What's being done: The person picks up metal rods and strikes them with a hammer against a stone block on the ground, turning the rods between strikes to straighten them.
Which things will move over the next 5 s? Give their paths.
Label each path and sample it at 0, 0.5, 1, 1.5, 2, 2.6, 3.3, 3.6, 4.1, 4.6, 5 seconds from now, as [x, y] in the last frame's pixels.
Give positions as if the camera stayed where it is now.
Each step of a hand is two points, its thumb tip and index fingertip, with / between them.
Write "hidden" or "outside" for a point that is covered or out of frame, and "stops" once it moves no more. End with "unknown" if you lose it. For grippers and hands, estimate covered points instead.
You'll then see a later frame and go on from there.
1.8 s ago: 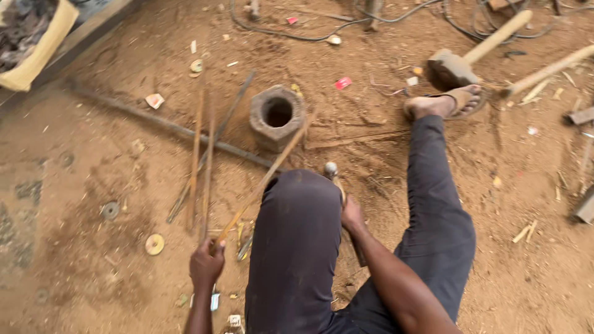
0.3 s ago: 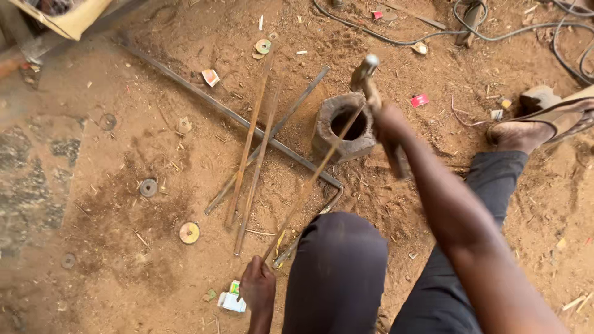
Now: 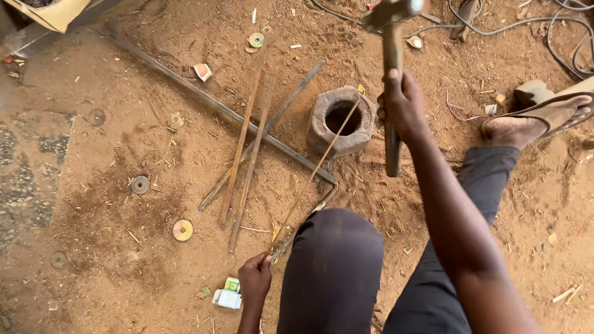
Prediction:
wooden-handled hammer: [393, 70] [398, 110] [383, 140] [371, 150] [373, 147] [376, 149] [377, 146] [370, 119] [363, 114] [366, 122] [364, 113]
rusty flat metal rod: [316, 174] [319, 180] [320, 177] [324, 175] [344, 130] [356, 110] [340, 106] [338, 101] [340, 105] [340, 123] [327, 167]
left hand: [268, 257]/[265, 254] [268, 255]/[266, 259] [273, 255]/[274, 258] [290, 264]/[290, 263] [336, 148]/[350, 157] [338, 117]/[362, 128] [326, 187]/[329, 193] [324, 186]/[331, 192] [324, 188]/[329, 198] [318, 206]/[322, 219] [301, 241]/[306, 254]
right hand: [392, 74]/[383, 84] [395, 103]/[390, 117] [383, 136]/[380, 140] [368, 167]/[376, 171] [370, 168]/[378, 173] [372, 168]/[381, 173] [372, 163]/[375, 169] [364, 125]/[368, 129] [357, 116]/[365, 116] [360, 125]/[368, 117] [358, 112]/[361, 120]

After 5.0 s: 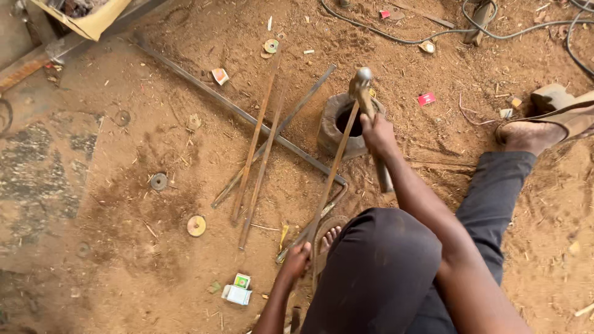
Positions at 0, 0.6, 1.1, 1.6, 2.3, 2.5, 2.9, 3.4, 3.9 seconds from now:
wooden-handled hammer: [370, 119] [383, 145] [380, 154] [380, 155] [384, 137] [374, 123] [388, 131] [376, 160] [376, 163]
rusty flat metal rod: [334, 172] [338, 143] [356, 103] [363, 102] [345, 132] [338, 147] [344, 134] [355, 104] [355, 99]
left hand: [306, 243]/[311, 256] [315, 220]/[321, 229] [352, 114]/[363, 125] [362, 109]/[369, 118] [319, 211]/[318, 213] [312, 220]/[314, 228] [320, 206]/[323, 214] [355, 114]/[372, 126] [351, 108]/[364, 117]
right hand: [364, 117]/[367, 126] [375, 160]/[383, 164] [377, 174]/[387, 177] [376, 174]/[387, 177] [379, 157]/[381, 161] [367, 130]/[373, 131] [379, 148]/[381, 151] [369, 175]/[379, 179] [370, 178]/[382, 179]

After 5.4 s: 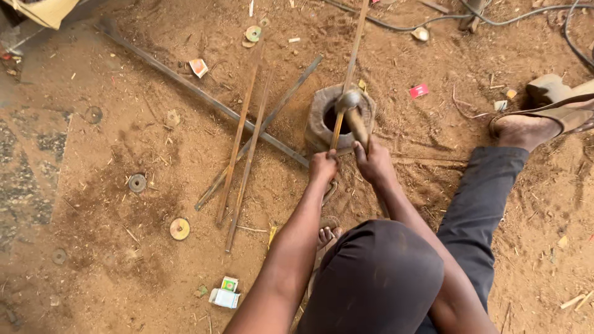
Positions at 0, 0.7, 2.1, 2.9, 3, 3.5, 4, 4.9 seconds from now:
wooden-handled hammer: [358, 128] [373, 150] [370, 159] [368, 129] [367, 130] [371, 150] stops
rusty flat metal rod: [349, 76] [344, 86] [328, 137] [315, 188] [316, 188] [340, 139] [351, 111] [341, 108]
left hand: [333, 155]/[337, 158] [333, 168]/[340, 176] [309, 224]/[315, 222] [279, 278]/[279, 288] [281, 278]/[282, 288] [330, 183]/[338, 193] [350, 122]/[356, 137] [328, 186]/[335, 195]
right hand: [359, 140]/[365, 141] [367, 169]/[373, 170] [366, 176]/[371, 180] [361, 128]/[366, 134] [360, 128]/[365, 136] [369, 173]/[378, 176] stops

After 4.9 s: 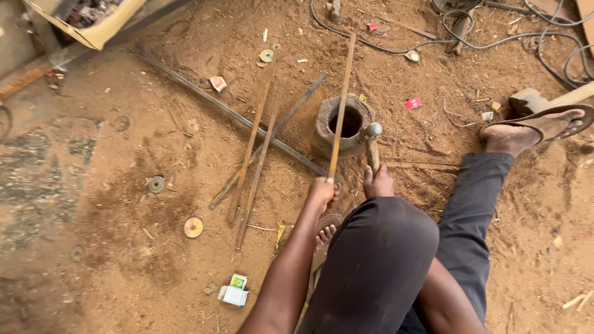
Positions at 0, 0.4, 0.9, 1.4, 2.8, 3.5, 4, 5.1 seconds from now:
wooden-handled hammer: [372, 151] [378, 127] [403, 158] [416, 218] [351, 116] [369, 102] [354, 107] [377, 145]
rusty flat metal rod: [342, 111] [344, 98] [342, 111] [331, 133] [311, 168] [322, 171] [320, 168] [333, 138]
left hand: [332, 180]/[339, 189] [336, 167]/[341, 179] [342, 186]/[347, 200] [331, 93]/[337, 86] [290, 227]/[288, 239] [297, 234]/[300, 247] [296, 231]/[295, 247] [318, 175]/[326, 180]
right hand: [368, 167]/[379, 170] [374, 137]/[377, 140] [400, 173]/[396, 180] [408, 210]/[410, 218] [342, 108]/[344, 124] [367, 96]/[364, 113] [348, 97]/[352, 109] [375, 158]/[379, 168]

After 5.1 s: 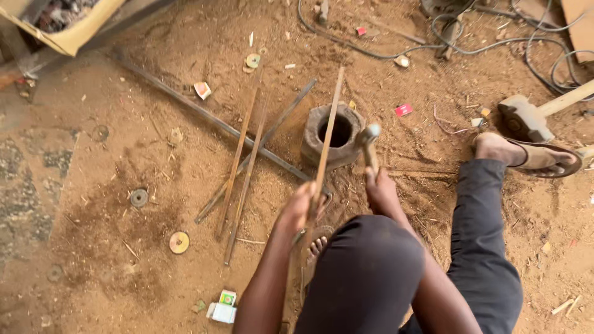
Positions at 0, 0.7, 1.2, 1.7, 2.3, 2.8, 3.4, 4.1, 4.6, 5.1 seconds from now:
wooden-handled hammer: [370, 156] [365, 161] [370, 164] [379, 139] [361, 144] [363, 160] [365, 162] [366, 169] [368, 165] [360, 140]
rusty flat metal rod: [326, 148] [355, 106] [340, 132] [319, 181] [316, 194] [338, 142] [353, 116] [352, 111] [340, 127] [331, 167]
left hand: [311, 186]/[319, 192] [350, 109]/[359, 124] [338, 166]/[343, 170] [285, 268]/[287, 282] [289, 276]/[290, 290] [334, 170]/[345, 173] [351, 129]/[360, 136] [353, 126]/[363, 132] [313, 207]/[315, 210] [308, 232]/[315, 248]
right hand: [369, 169]/[373, 178] [365, 179]/[375, 181] [369, 181]/[375, 183] [370, 145]/[373, 147] [355, 140]/[360, 145] [361, 182]/[367, 185] [362, 181]/[371, 185] [362, 183]/[374, 184] [364, 182]/[368, 188] [357, 145]/[359, 146]

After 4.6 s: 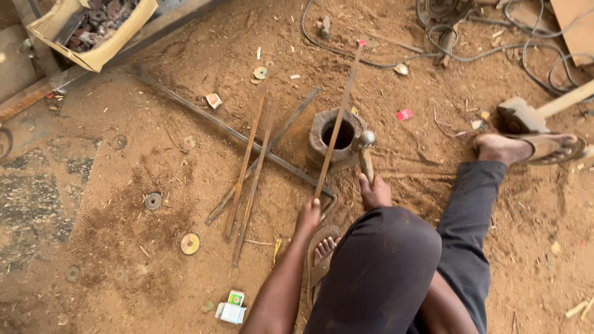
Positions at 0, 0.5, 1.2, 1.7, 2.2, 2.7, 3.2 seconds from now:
wooden-handled hammer: [366, 160] [356, 136] [384, 165] [356, 187] [357, 198] hidden hidden
rusty flat metal rod: [338, 125] [330, 163] [300, 180] [263, 132] [261, 133] hidden hidden
bunch of flat metal rods: [254, 164] [254, 164] [254, 164] [254, 164] [248, 141] [243, 162] [242, 165]
left hand: [314, 203]/[317, 207] [309, 227]/[316, 242] [290, 259]/[289, 274] [258, 194]/[222, 182] [243, 192]/[227, 183] [254, 195]/[256, 204] [248, 205]/[244, 208]
right hand: [362, 176]/[366, 182] [353, 140]/[356, 141] [376, 178]/[386, 170] [411, 179]/[422, 171] [429, 184]/[441, 173] [443, 230]/[455, 205] [435, 300]/[441, 271]

